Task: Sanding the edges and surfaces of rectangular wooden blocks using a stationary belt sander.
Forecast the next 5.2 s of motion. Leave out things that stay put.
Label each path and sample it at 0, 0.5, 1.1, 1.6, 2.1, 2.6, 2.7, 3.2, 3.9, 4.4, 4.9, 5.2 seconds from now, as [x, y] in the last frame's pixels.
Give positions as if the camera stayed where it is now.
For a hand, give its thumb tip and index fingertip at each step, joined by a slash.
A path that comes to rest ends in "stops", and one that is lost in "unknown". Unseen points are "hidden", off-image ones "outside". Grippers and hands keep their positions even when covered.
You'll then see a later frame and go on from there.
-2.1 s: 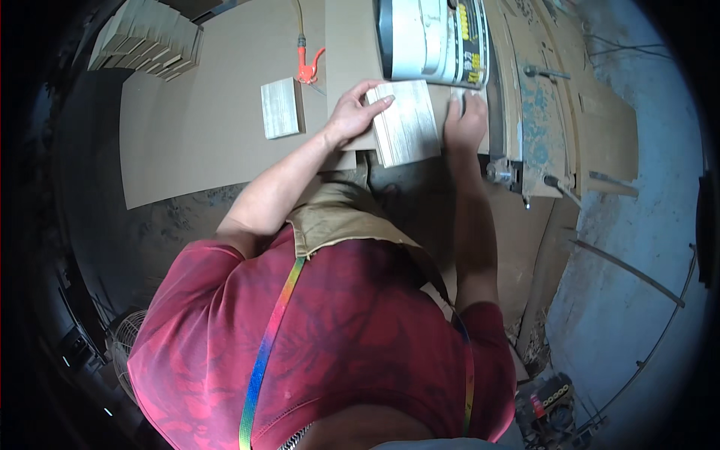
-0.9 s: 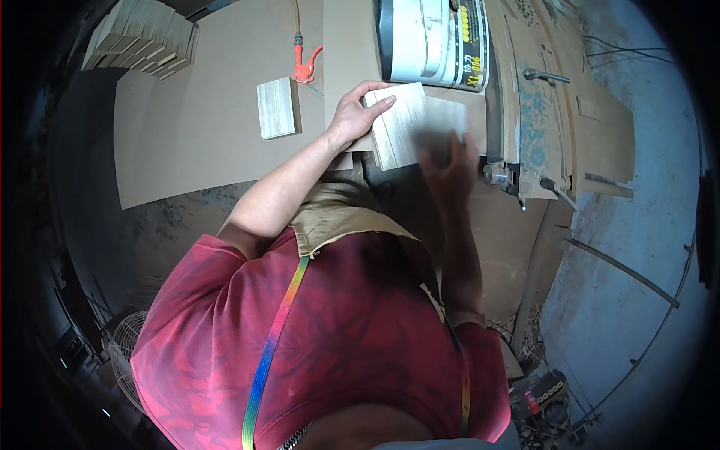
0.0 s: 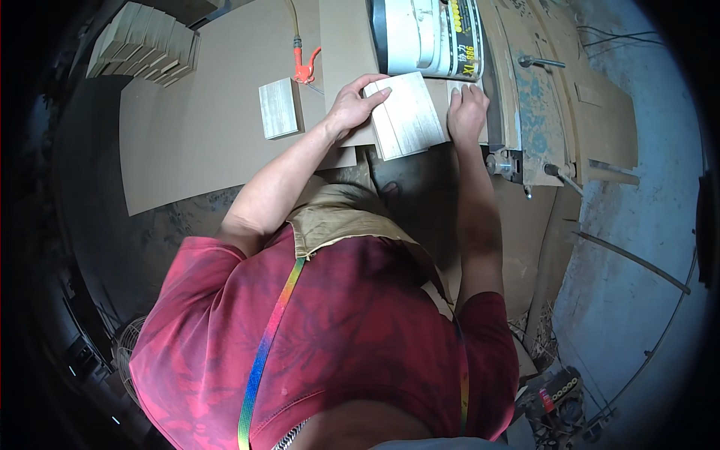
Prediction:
stack of thin wooden boards: [405, 116] [396, 119] [402, 119] [388, 116] stops
thin wooden board: hidden [420, 111] [467, 99] hidden hidden hidden hidden hidden hidden hidden hidden hidden
left hand: [387, 95]/[387, 85] [386, 87]/[386, 83] [388, 102]/[385, 86] [371, 91]/[369, 82] [376, 90]/[373, 79] [367, 97]/[370, 85] [369, 96]/[371, 84] [373, 93]/[371, 84] [370, 91]/[370, 85] [381, 94]/[377, 84] stops
right hand: [445, 100]/[461, 86] [410, 134]/[432, 114] [448, 95]/[467, 87] [447, 133]/[468, 116] [389, 128]/[411, 103] [451, 126]/[470, 113] [451, 118]/[468, 105] [448, 103]/[466, 95] [448, 134]/[468, 119] [388, 130]/[414, 109] [452, 106]/[467, 92] [405, 126]/[424, 104]

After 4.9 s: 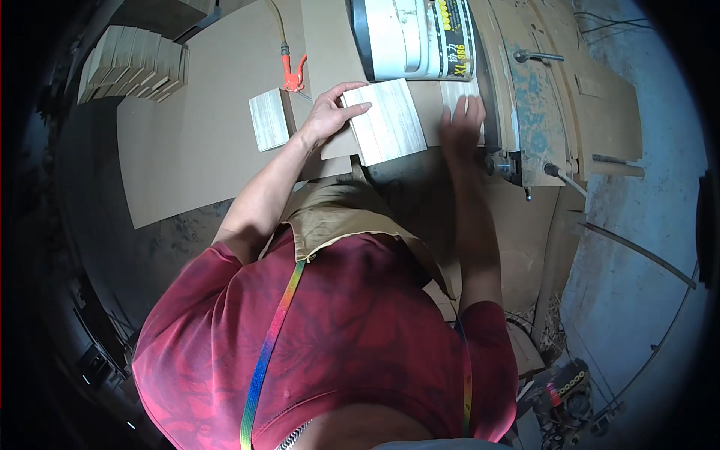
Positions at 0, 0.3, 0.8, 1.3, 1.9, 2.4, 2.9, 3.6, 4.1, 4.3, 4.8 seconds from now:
stack of thin wooden boards: [385, 121] [381, 122] [380, 125] [376, 127] [379, 123] [385, 121] [379, 122] [374, 125] [385, 122] [369, 129] [383, 123]
right hand: [446, 106]/[461, 92] [398, 131]/[416, 108] [440, 104]/[458, 89] [404, 148]/[428, 122] [387, 140]/[409, 118] [432, 95]/[452, 84] [392, 141]/[411, 119] [393, 147]/[415, 127] [417, 101]/[438, 86] [390, 150]/[409, 126] [427, 99]/[442, 82]

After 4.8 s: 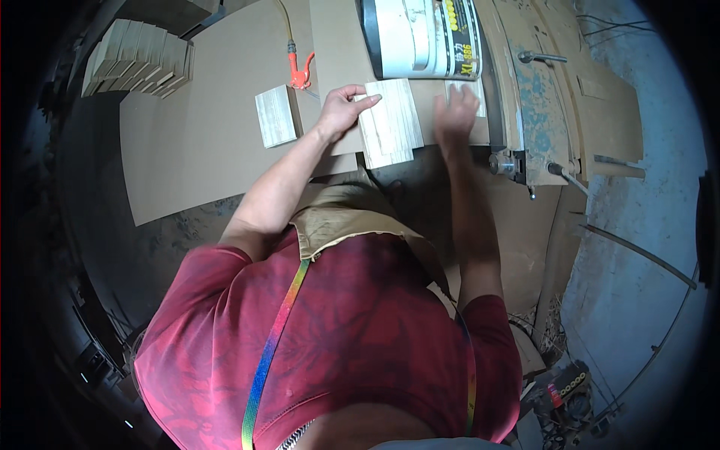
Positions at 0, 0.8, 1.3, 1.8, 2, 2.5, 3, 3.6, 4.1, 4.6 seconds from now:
stack of thin wooden boards: [389, 121] [372, 120] [389, 122] [392, 121] [391, 120] [379, 120] [383, 125] [387, 131] [394, 126] [385, 129]
left hand: [375, 104]/[375, 98] [352, 105]/[357, 87] [377, 115]/[376, 97] [377, 110]/[378, 94] [381, 105]/[378, 91] [363, 103]/[361, 96] [370, 104]/[369, 97] [374, 105]/[372, 98] [375, 105]/[372, 99] [364, 108]/[365, 104]
right hand: [433, 98]/[448, 82] [431, 139]/[445, 121] [394, 135]/[410, 112] [448, 102]/[457, 87] [398, 129]/[409, 109] [454, 119]/[466, 106] [430, 144]/[445, 127] [402, 144]/[418, 124] [432, 98]/[447, 84] [453, 124]/[467, 109]

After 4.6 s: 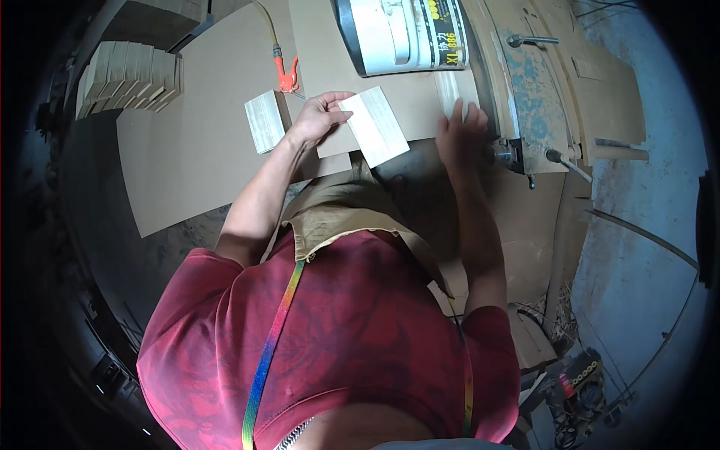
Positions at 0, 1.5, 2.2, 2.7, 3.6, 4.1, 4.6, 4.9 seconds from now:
stack of thin wooden boards: [267, 120] [267, 120] [280, 117] [266, 119] [374, 115] [381, 115] [370, 119] [374, 115]
left hand: [351, 107]/[353, 102] [360, 115]/[356, 117] [276, 114]/[276, 130] [263, 124]/[260, 123] [353, 104]/[354, 83] [362, 101]/[358, 87] [356, 104]/[355, 87] [356, 104]/[354, 88]
right hand: [446, 116]/[458, 100] [443, 106]/[453, 90] [278, 117]/[295, 114] [277, 127]/[287, 111] [388, 137]/[400, 115] [440, 93]/[452, 80] [437, 139]/[458, 118] [424, 107]/[441, 86]

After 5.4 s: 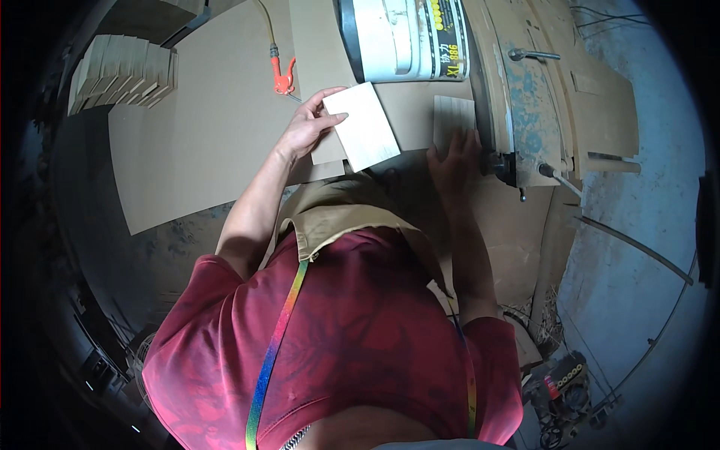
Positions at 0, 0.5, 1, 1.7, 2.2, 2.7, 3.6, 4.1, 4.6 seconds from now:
left hand: [347, 110]/[346, 93] [361, 105]/[354, 93] [345, 103]/[347, 91] [356, 110]/[351, 95] [353, 115]/[353, 98] [347, 114]/[345, 97] [356, 115]/[354, 99] [361, 112]/[355, 98] [363, 107]/[357, 95]
right hand: [435, 147]/[454, 130] [384, 146]/[402, 118] [375, 155]/[394, 126] [387, 149]/[413, 124] [409, 105]/[424, 88] [423, 149]/[442, 134] [437, 108]/[448, 93] [384, 150]/[402, 129] [403, 112]/[419, 96]

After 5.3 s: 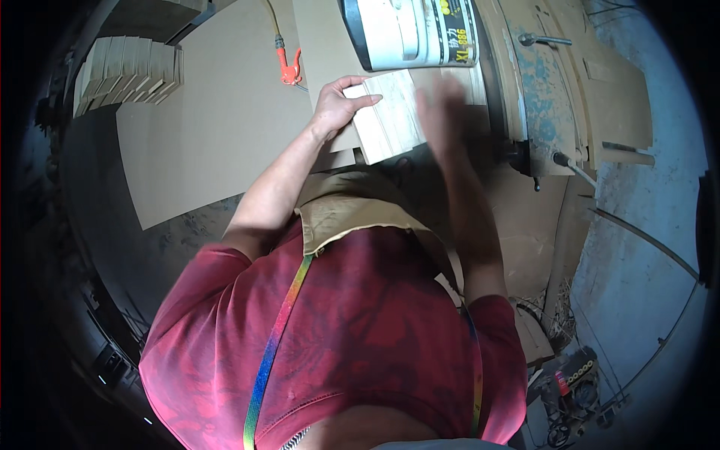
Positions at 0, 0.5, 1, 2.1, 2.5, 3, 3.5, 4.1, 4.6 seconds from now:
left hand: [374, 100]/[371, 83] [361, 97]/[356, 84] [373, 98]/[367, 87] [369, 94]/[365, 87] [355, 97]/[356, 88] [355, 94]/[352, 84] [370, 94]/[365, 85] [372, 98]/[371, 82] [354, 91]/[351, 82]
right hand: [415, 99]/[430, 84] [443, 131]/[459, 120] [399, 138]/[416, 116] [390, 139]/[404, 112] [445, 92]/[455, 75] [439, 136]/[457, 117] [394, 132]/[410, 112] [424, 94]/[437, 77] [442, 136]/[456, 121]

